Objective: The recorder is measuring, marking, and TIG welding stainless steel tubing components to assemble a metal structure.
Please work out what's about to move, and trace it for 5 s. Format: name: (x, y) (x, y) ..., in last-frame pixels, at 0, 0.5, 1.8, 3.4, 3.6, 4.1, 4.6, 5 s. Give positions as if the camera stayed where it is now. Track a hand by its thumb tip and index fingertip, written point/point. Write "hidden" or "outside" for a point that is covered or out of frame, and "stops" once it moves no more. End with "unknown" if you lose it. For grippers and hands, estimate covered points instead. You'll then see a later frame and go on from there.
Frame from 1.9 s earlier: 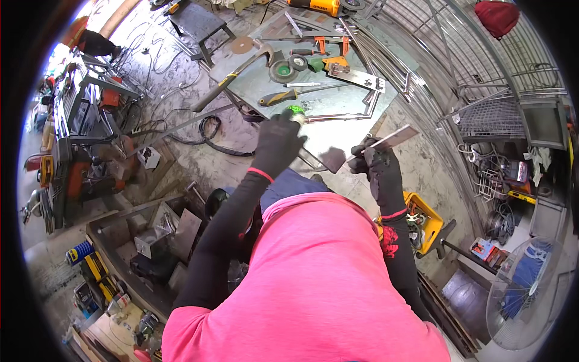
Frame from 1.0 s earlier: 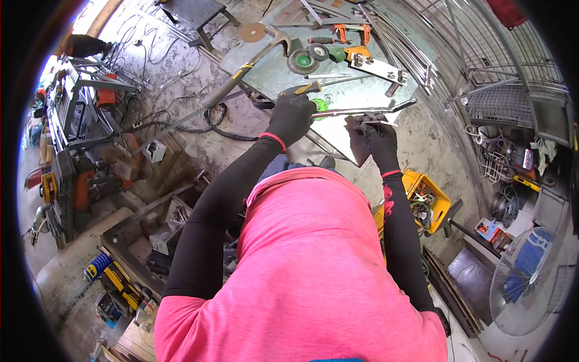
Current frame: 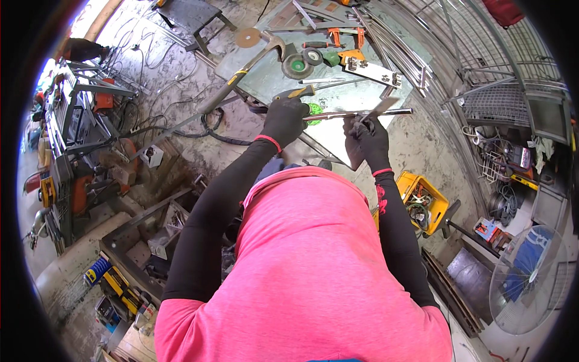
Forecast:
bent stainless steel tube: (359, 113) (361, 112) (343, 112) stops
flat steel plate with narrow stem: (380, 108) (375, 131) (371, 105) (387, 111) (389, 120) stops
right hand: (355, 123)/(355, 119) (356, 134)/(358, 127) (346, 114)/(349, 111) (357, 114)/(359, 111) (355, 120)/(358, 118) (352, 120)/(354, 118) (353, 121)/(356, 117) (360, 117)/(360, 115)

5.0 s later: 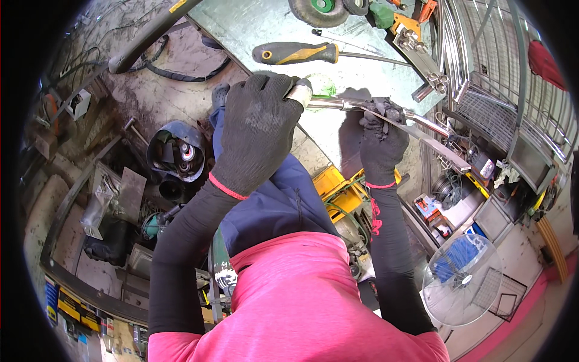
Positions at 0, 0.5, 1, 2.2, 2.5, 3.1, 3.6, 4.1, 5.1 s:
bent stainless steel tube: (362, 106) (361, 105) (360, 105) (379, 120) (382, 137) (373, 119) (351, 102) (354, 99) (359, 103)
flat steel plate with narrow stem: (419, 134) (418, 135) (417, 137) (435, 156) (438, 176) (430, 163) (415, 136) (414, 118) (421, 131)
black TIG welding torch: hidden hidden hidden hidden hidden hidden (218, 88) (186, 100) (323, 56)
left hand: (291, 110)/(303, 86) (291, 110)/(304, 85) (291, 111)/(306, 86) (241, 52)/(239, 42) (260, 43)/(258, 36) (263, 57)/(257, 52) (210, 124)/(222, 123) (256, 154)/(248, 142) (288, 103)/(274, 75)
right hand: (379, 112)/(380, 109) (370, 112)/(371, 109) (373, 113)/(372, 110) (393, 130)/(399, 131) (399, 147)/(402, 143) (378, 127)/(394, 121) (364, 107)/(368, 102) (364, 101)/(370, 95) (367, 113)/(374, 107)

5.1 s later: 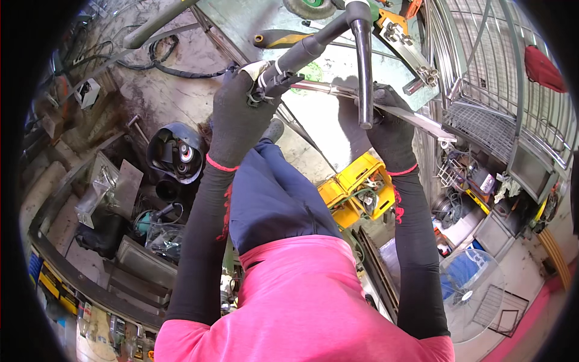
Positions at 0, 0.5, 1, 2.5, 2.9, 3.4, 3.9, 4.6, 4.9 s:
flat steel plate with narrow stem: (412, 118) (417, 113) (420, 115) (418, 111) (415, 106) (416, 100) (416, 95) stops
black TIG welding torch: (312, 45) (315, 45) (319, 46) (204, 48) (249, 58) (295, 84) stops
left hand: (278, 89)/(266, 62) (280, 89)/(267, 64) (277, 91)/(268, 65) (232, 88)/(227, 74) (209, 105)/(211, 59) (262, 109)/(263, 96) (275, 105)/(264, 95) (276, 107)/(264, 99) (276, 109)/(262, 101)
right hand: (356, 102)/(363, 96) (358, 97)/(366, 91) (357, 100)/(363, 93) (355, 94)/(362, 85) (357, 94)/(364, 87) (358, 90)/(364, 82) stops

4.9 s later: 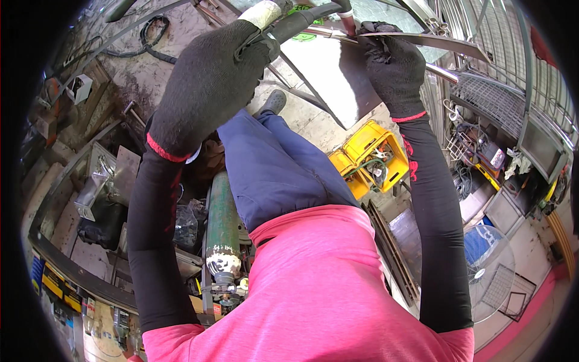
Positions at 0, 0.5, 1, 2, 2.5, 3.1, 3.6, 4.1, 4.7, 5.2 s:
bent stainless steel tube: (351, 38) (364, 43) (350, 36) (356, 41) (354, 43) (363, 46) (375, 72) (412, 95) (414, 66) (396, 46)
flat steel plate with narrow stem: (431, 41) (434, 43) (429, 44) (391, 33) outside outside (369, 4) (344, 31) (342, 2) (326, 5)
black TIG welding torch: (297, 22) (299, 21) (279, 7) outside (304, 1) outside hidden hidden hidden hidden
left hand: (270, 47)/(255, 47) (265, 44)/(263, 35) (247, 41)/(245, 29) (270, 35)/(261, 26) (270, 41)/(263, 18) (277, 38)/(270, 31) outside outside outside outside
right hand: (364, 37)/(367, 27) (371, 52)/(372, 38) (361, 36)/(367, 31) (373, 54)/(369, 40) (362, 61)/(368, 39) (346, 53)/(318, 53) (350, 71)/(340, 65) (359, 116)/(355, 127) (375, 105)/(361, 88) (365, 91)/(349, 86)

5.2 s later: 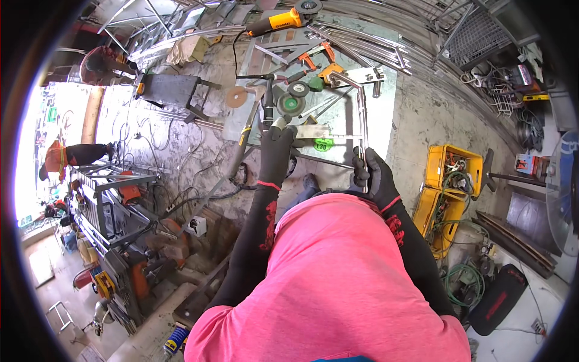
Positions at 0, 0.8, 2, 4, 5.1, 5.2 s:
bent stainless steel tube: (363, 118) (357, 123) (354, 113) (361, 120) (356, 124) (353, 128)
left hand: (294, 128)/(295, 128) (378, 81)/(364, 74) (352, 57)/(349, 53) (346, 61)/(348, 59) (306, 103)/(307, 91) (299, 108)/(299, 97)
right hand: (369, 151)/(361, 155) (369, 143)/(355, 148) (361, 134)/(360, 139) (366, 139)/(376, 145) (371, 143)/(363, 150) (373, 130)/(365, 138)

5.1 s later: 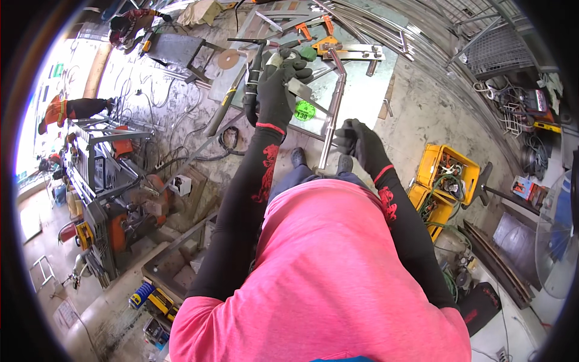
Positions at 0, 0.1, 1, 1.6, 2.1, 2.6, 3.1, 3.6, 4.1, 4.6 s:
bent stainless steel tube: (338, 95) (336, 99) (358, 116) (364, 130) (364, 131) (333, 139) (341, 95) (339, 87) (339, 88) (341, 91)
flat steel plate with narrow stem: (303, 92) (299, 96) (294, 109) hidden hidden hidden (338, 53) (333, 33) stops
left hand: (288, 67)/(292, 56) (281, 72)/(284, 62) (262, 80)/(268, 55) (311, 115)/(319, 83) (334, 127)/(325, 100) (350, 39)/(345, 54) outside/(352, 1) outside outside outside
right hand: (356, 119)/(347, 126) (361, 107)/(351, 114) (386, 56)/(361, 59) (396, 63)/(371, 68) (403, 64)/(384, 77) (344, 87)/(326, 96) (331, 72)/(323, 74) stops

